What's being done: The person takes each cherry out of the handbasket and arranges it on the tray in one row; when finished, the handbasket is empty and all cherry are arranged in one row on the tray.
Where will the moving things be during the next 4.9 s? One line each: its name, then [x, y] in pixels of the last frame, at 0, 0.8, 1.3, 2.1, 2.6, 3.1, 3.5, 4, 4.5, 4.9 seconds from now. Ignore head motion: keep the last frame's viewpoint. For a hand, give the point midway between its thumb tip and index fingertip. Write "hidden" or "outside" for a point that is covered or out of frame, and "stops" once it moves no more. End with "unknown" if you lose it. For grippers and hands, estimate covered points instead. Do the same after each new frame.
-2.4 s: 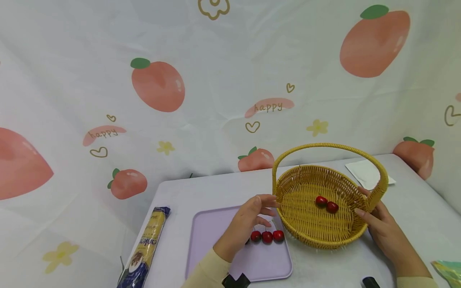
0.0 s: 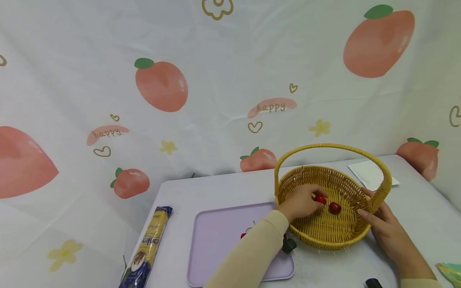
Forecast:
red cherry: [321, 200] [319, 193] [293, 198] [246, 212] [234, 227] [234, 238] stops
left hand: [326, 204] [323, 195] [296, 202] [248, 216] [235, 230] [235, 241] [235, 241] [236, 242] [232, 230] [236, 209]

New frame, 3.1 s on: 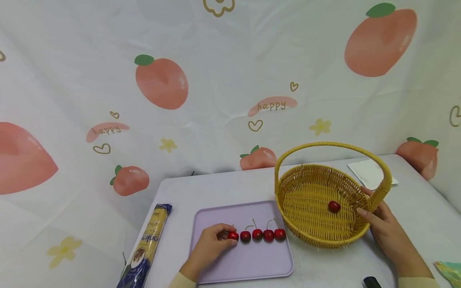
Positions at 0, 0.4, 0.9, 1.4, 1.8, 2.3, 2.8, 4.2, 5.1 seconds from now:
left hand: [234, 239] [234, 239] [235, 240] [231, 228] [236, 207] [279, 193] [315, 182] [335, 219] [330, 209]

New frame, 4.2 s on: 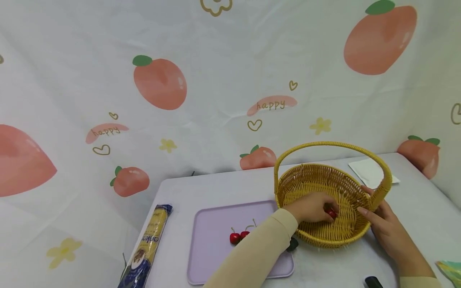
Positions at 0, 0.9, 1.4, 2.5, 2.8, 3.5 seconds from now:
red cherry: [331, 214] [327, 205] [296, 214] [226, 224] [224, 235] [224, 239]
left hand: [336, 219] [331, 209] [302, 218] [228, 227] [225, 237] [226, 242]

